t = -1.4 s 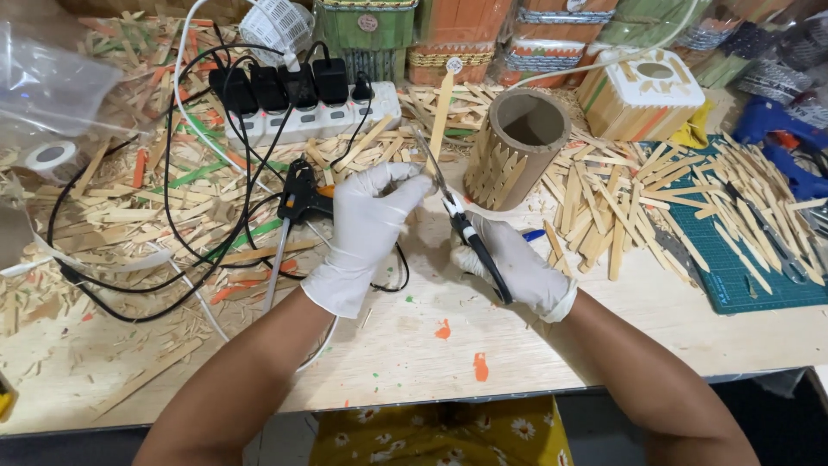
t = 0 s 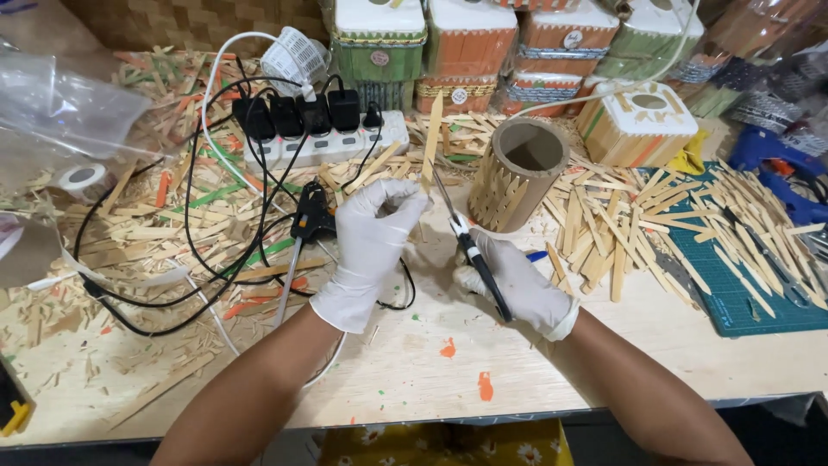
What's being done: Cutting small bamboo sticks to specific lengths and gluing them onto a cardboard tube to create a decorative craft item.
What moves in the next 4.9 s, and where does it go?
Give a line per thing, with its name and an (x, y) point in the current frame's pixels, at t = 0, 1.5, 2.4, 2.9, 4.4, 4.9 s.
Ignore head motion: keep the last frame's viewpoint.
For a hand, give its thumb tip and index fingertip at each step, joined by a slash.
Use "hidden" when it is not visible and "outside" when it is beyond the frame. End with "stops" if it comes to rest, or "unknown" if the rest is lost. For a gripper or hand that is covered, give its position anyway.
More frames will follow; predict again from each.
black and white scissors: (462, 233) (464, 229) (460, 229) (462, 235) (481, 219) (476, 224)
pointed bamboo stick: (431, 150) (444, 191) (441, 191) (431, 182) (436, 194) (450, 197)
left hand: (425, 193)/(419, 184) (439, 203)/(436, 195) (435, 206)/(433, 198) (428, 191)/(426, 184) (433, 202)/(431, 196) (440, 214)/(441, 206)
right hand: (445, 276)/(459, 268) (454, 273)/(474, 269) (446, 266)/(469, 263) (445, 282)/(463, 273) (473, 256)/(479, 257) (465, 259)/(480, 262)

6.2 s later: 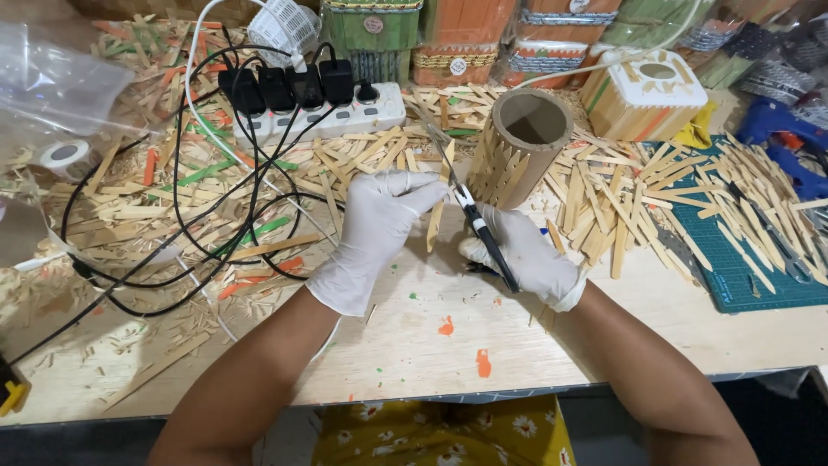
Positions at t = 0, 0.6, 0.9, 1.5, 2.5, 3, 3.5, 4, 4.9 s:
pointed bamboo stick: (441, 193) (439, 196) (439, 198) (438, 194) (437, 198) (437, 201) (437, 200) (438, 202) (420, 191)
left hand: (449, 183)/(439, 169) (445, 184)/(437, 168) (445, 184)/(437, 169) (446, 188)/(438, 172) (447, 191)/(436, 173) (445, 191)/(436, 176) (444, 192)/(436, 179) (449, 193)/(441, 178) (430, 175)/(427, 166)
right hand: (457, 245)/(470, 239) (446, 250)/(467, 252) (454, 244)/(472, 248) (457, 254)/(469, 250) (459, 253)/(478, 245) (454, 250)/(476, 249) (457, 251)/(482, 245) (455, 255)/(474, 247) (441, 253)/(457, 251)

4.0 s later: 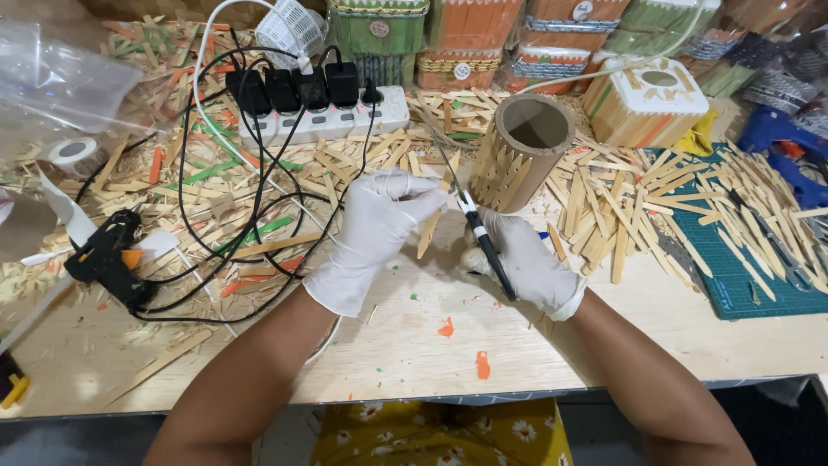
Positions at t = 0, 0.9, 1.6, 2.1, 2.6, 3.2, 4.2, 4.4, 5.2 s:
black and white scissors: (470, 211) (463, 206) (517, 178) (545, 173) (516, 185) (571, 158) (508, 171) (540, 167) (493, 191)
pointed bamboo stick: (439, 202) (421, 190) hidden hidden (463, 198) (473, 190) (454, 198) (474, 174) (422, 123)
left hand: (450, 193)/(443, 178) (432, 175)/(429, 166) (440, 185)/(452, 193) (463, 219)/(467, 189) (418, 168)/(425, 134) (448, 195)/(452, 178) (483, 216)/(482, 203) (484, 215)/(476, 200) (432, 166)/(417, 156)
right hand: (455, 255)/(475, 247) (441, 252)/(457, 250) (477, 220)/(487, 222) (493, 208)/(501, 210) (500, 215)/(515, 208) (525, 190)/(539, 191) (473, 220)/(481, 222) (482, 200)/(495, 198) (460, 226)/(472, 228)

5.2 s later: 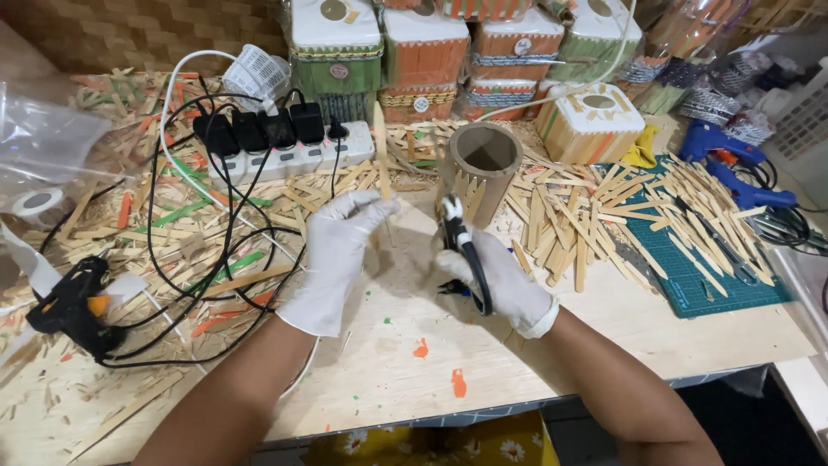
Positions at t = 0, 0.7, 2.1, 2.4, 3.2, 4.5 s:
black and white scissors: (454, 220) (430, 240) stops
pointed bamboo stick: (383, 162) (409, 176) (418, 178) stops
left hand: (395, 200)/(381, 192) (415, 221)/(400, 210) stops
right hand: (425, 255)/(438, 257) (423, 279)/(441, 281) (424, 279)/(436, 280) (425, 286)/(437, 281) (413, 293)/(433, 267) (427, 286)/(434, 278)

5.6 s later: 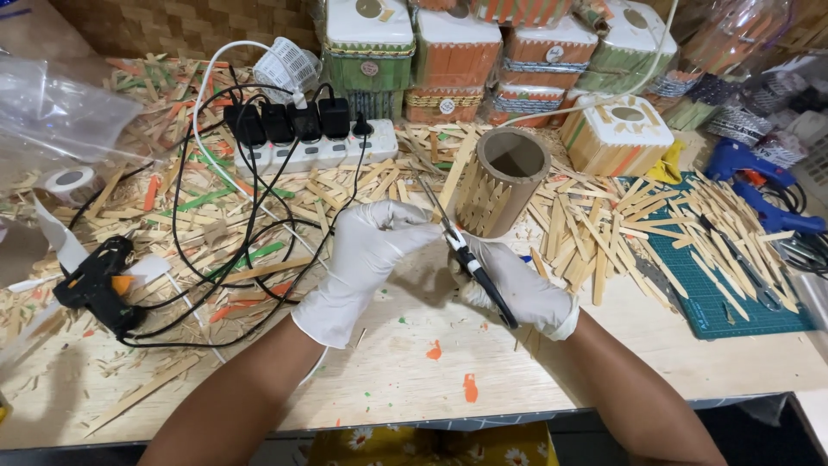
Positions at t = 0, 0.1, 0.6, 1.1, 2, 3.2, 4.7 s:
black and white scissors: (459, 246) (459, 246) (459, 241) (458, 242) (455, 241) (551, 183) (457, 238)
pointed bamboo stick: (453, 179) (453, 179) (451, 177) (452, 180) (446, 176) (480, 214) (436, 203)
left hand: (445, 223)/(427, 215) (444, 223)/(425, 213) (446, 225)/(431, 213) (444, 227)/(430, 214) (440, 224)/(424, 214) (459, 254)/(449, 244) (437, 218)/(430, 210)
right hand: (449, 298)/(453, 275) (446, 301)/(449, 277) (445, 294)/(453, 277) (440, 285)/(456, 272) (435, 285)/(462, 272) (493, 204)/(498, 207) (449, 277)/(450, 266)

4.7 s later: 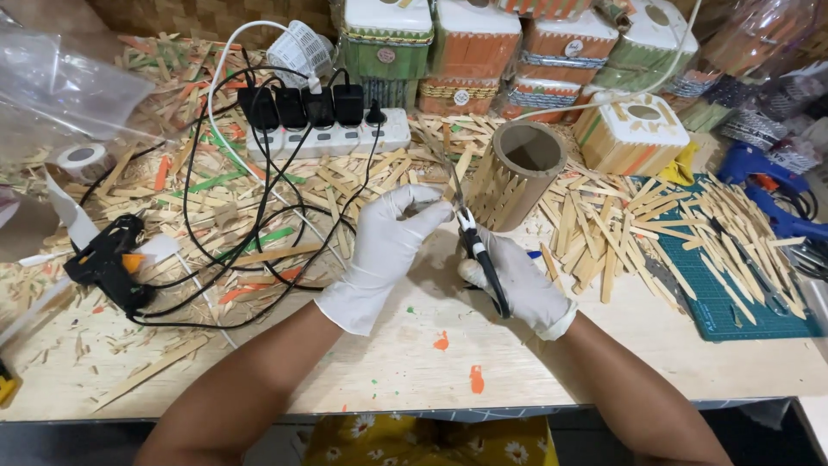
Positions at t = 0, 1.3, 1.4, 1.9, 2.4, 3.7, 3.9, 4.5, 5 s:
black and white scissors: (468, 228) (468, 231) (468, 230) (464, 230) (466, 226) (464, 217) (485, 241) (621, 235) (628, 238)
pointed bamboo stick: (450, 190) (453, 190) (453, 190) (441, 181) (451, 195) (434, 183) (427, 199) (461, 217) (448, 206)
left hand: (451, 206)/(445, 197) (455, 210)/(447, 203) (453, 211)/(446, 202) (450, 201)/(440, 190) (454, 209)/(444, 194) (442, 207)/(434, 195) (434, 214)/(430, 205) (461, 230)/(462, 215) (449, 221)/(447, 210)
right hand: (459, 266)/(460, 255) (446, 263)/(465, 261) (444, 263)/(464, 261) (442, 270)/(452, 271) (452, 262)/(461, 264) (456, 261)/(480, 248) (489, 284)/(504, 261) (627, 271)/(659, 247) (494, 286)/(509, 258)

